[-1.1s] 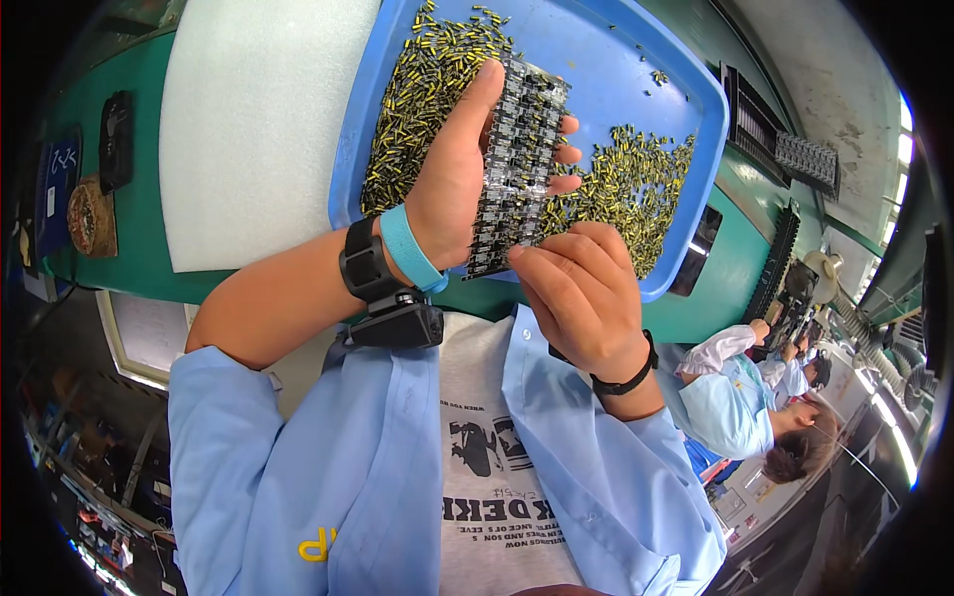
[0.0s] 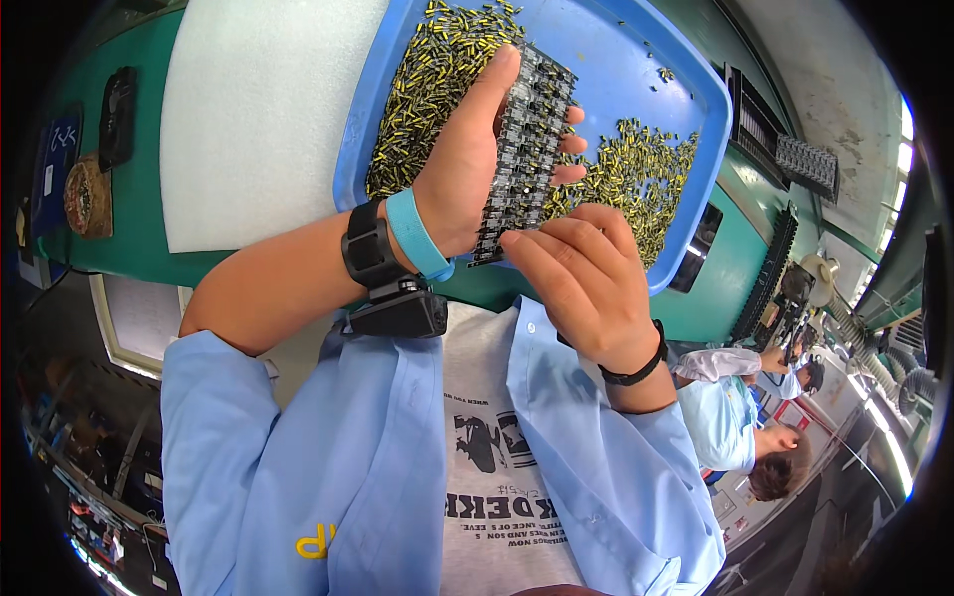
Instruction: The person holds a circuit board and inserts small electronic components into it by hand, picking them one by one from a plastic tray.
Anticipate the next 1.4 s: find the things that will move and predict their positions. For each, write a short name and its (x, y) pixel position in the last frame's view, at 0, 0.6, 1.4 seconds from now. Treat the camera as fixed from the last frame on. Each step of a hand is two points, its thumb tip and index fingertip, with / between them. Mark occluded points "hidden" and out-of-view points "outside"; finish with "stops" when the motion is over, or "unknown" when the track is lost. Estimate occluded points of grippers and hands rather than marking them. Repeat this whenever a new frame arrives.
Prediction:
left hand: (494, 50)/(570, 91) (502, 59)/(578, 102) (470, 49)/(578, 88)
right hand: (525, 272)/(512, 232) (533, 282)/(525, 260) (524, 290)/(550, 270)

